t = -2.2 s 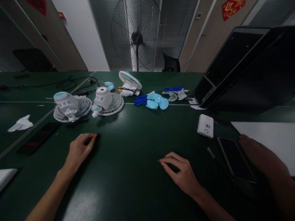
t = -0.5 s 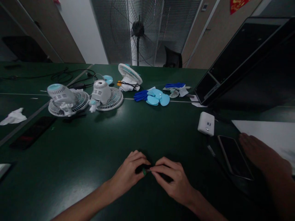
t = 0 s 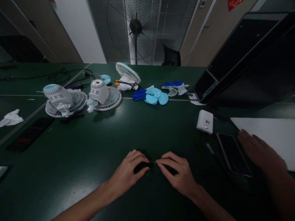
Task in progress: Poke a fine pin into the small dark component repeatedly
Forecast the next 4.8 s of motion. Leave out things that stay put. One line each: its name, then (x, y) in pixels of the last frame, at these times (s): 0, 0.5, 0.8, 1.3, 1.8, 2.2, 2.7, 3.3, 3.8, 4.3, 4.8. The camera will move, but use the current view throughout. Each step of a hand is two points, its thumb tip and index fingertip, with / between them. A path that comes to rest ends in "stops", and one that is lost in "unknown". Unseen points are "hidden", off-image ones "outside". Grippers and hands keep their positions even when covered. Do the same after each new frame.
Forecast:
small black plastic casing: (147, 165) (119, 142) (96, 132) (96, 133) (96, 133) (97, 132) (97, 132) (97, 132) (97, 132) (97, 132) (143, 165)
tiny green circuit board: hidden hidden hidden hidden hidden hidden hidden (98, 131) (97, 131) (97, 131) (146, 165)
left hand: (148, 170)/(150, 165) (118, 149)/(121, 143) (96, 137)/(96, 129) (86, 132)/(85, 128) (86, 131)/(84, 130) (95, 131)/(93, 128) (95, 132)/(95, 130) (97, 134)/(97, 131) (96, 134)/(97, 130) (96, 134)/(96, 131) (142, 167)/(147, 160)

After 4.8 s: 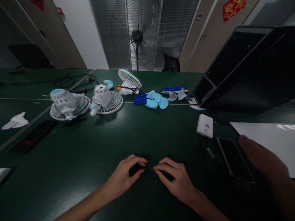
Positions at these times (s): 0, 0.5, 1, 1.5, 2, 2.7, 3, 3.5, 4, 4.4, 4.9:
small black plastic casing: (143, 168) (144, 169) (143, 169) (133, 163) (95, 132) stops
tiny green circuit board: (146, 168) (146, 169) (137, 170) (127, 170) (117, 171) hidden hidden hidden hidden hidden hidden
left hand: (142, 170)/(147, 164) (144, 176)/(150, 163) (146, 175)/(151, 163) (128, 167)/(137, 160) (96, 136)/(96, 129) (109, 156)/(113, 155) (105, 150)/(108, 146) (94, 135)/(93, 132) (91, 132)/(91, 128) (93, 133)/(95, 129) (97, 133)/(97, 130)

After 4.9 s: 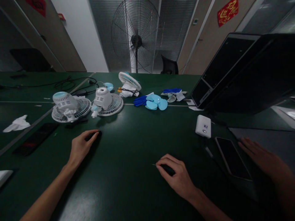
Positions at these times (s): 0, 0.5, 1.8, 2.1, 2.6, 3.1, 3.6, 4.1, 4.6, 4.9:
small black plastic casing: (98, 133) (97, 133) (129, 152) (146, 164) (146, 165) (148, 165) (125, 149) (99, 133) stops
tiny green circuit board: hidden hidden hidden (147, 163) (148, 164) hidden hidden hidden (93, 138) hidden
left hand: (99, 134)/(98, 131) (97, 132)/(96, 131) (129, 154)/(131, 153) (148, 167)/(152, 162) (146, 169)/(151, 161) (147, 170)/(152, 162) (122, 152)/(127, 148) (98, 137)/(97, 130) (94, 139)/(93, 136) (92, 138)/(89, 135)

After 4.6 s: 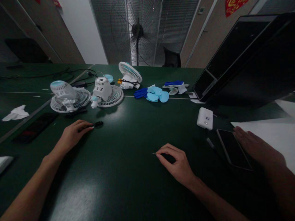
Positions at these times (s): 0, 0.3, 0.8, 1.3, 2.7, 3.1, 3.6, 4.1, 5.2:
small black plastic casing: (99, 124) (99, 124) (99, 124) (99, 124) (100, 124) (100, 124) (149, 157) (146, 155) (141, 159)
tiny green circuit board: (93, 127) hidden hidden hidden (100, 123) (111, 131) (127, 142) (147, 155) hidden
left hand: (94, 129)/(93, 126) (92, 127)/(89, 126) (88, 121)/(87, 119) (93, 123)/(90, 119) (99, 125)/(96, 122) (100, 127)/(99, 124) (151, 162)/(154, 160) (147, 158)/(151, 156) (138, 161)/(144, 158)

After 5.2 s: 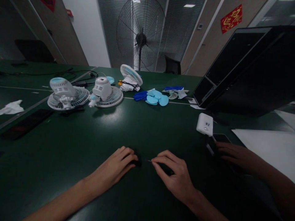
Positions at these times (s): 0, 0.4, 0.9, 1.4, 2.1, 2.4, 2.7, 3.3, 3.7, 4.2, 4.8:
thin metal pin: (149, 161) (150, 161) (149, 161) (148, 159) (147, 159) (147, 159) (147, 159) (148, 160) (143, 163) (146, 159) (146, 159)
small black plastic casing: (136, 163) (94, 125) (92, 126) (93, 125) (94, 125) (94, 125) (107, 133) (139, 159) (138, 160) (139, 159) (88, 121)
tiny green circuit board: hidden hidden hidden (93, 124) (92, 124) (92, 124) (105, 133) (141, 159) (140, 160) hidden hidden
left hand: (133, 165)/(139, 162) (95, 127)/(96, 123) (86, 129)/(85, 128) (92, 126)/(92, 121) (91, 126)/(92, 123) (92, 126)/(92, 122) (106, 135)/(108, 131) (141, 162)/(144, 159) (142, 164)/(145, 161) (140, 163)/(145, 160) (87, 125)/(87, 120)
right hand: (157, 163)/(151, 163) (157, 163)/(152, 163) (157, 163)/(152, 163) (154, 161)/(151, 162) (153, 161)/(149, 162) (153, 161)/(149, 162) (153, 161)/(149, 161) (155, 163)/(150, 163) (150, 165)/(145, 165) (153, 162)/(148, 162) (153, 161)/(148, 161)

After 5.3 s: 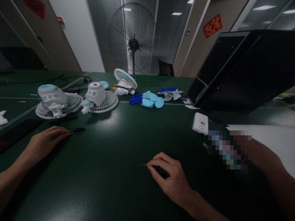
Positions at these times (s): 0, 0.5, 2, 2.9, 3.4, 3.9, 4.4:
small black plastic casing: (79, 130) (79, 130) (81, 129) (89, 132) (137, 165) stops
tiny green circuit board: (71, 132) hidden hidden hidden (140, 165) (140, 165) (142, 179)
left hand: (71, 136)/(70, 134) (76, 127)/(75, 122) (78, 126)/(77, 128) (87, 136)/(88, 131) (140, 169)/(144, 167) stops

